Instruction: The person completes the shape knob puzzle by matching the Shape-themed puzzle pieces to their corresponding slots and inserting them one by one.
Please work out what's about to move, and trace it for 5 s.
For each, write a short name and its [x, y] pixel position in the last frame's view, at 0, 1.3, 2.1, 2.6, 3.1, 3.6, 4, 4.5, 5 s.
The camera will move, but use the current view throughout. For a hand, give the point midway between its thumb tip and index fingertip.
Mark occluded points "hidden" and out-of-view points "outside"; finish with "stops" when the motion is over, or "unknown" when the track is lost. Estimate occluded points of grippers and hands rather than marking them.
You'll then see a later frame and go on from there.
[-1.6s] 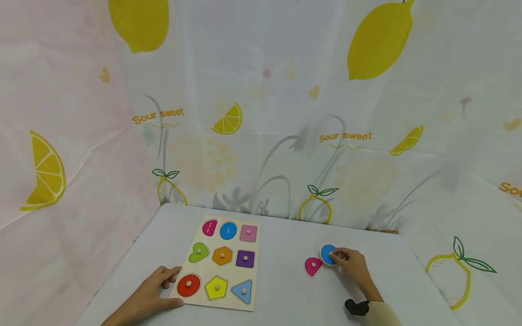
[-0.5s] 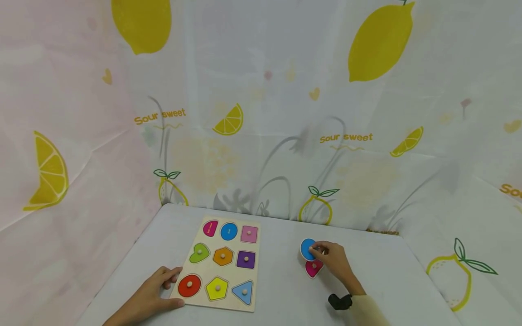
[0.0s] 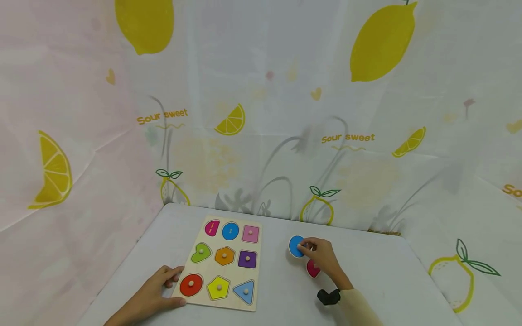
blue oval knob puzzle piece: [297, 246] [262, 240] [241, 238] [234, 237] [230, 233] stops
right hand: [295, 247] [259, 241] [239, 240] [231, 237] [226, 236] stops

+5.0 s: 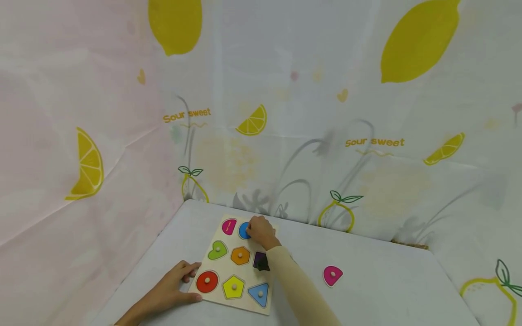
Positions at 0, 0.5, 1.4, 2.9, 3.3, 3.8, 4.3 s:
right hand: [245, 232] [245, 232] [245, 232] [315, 271] [323, 278] [327, 278] [329, 276]

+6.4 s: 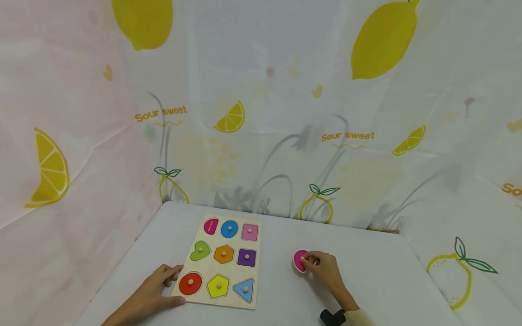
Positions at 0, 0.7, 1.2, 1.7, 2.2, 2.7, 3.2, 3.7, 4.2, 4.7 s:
magenta semicircle knob puzzle piece: [301, 261] [289, 257] [279, 252] [267, 248] [254, 244] [241, 238] [230, 237] [221, 234] [219, 230] [215, 227]
right hand: [298, 260] [287, 257] [276, 253] [263, 249] [250, 244] [237, 240] [226, 237] [217, 234] [215, 230] [211, 229]

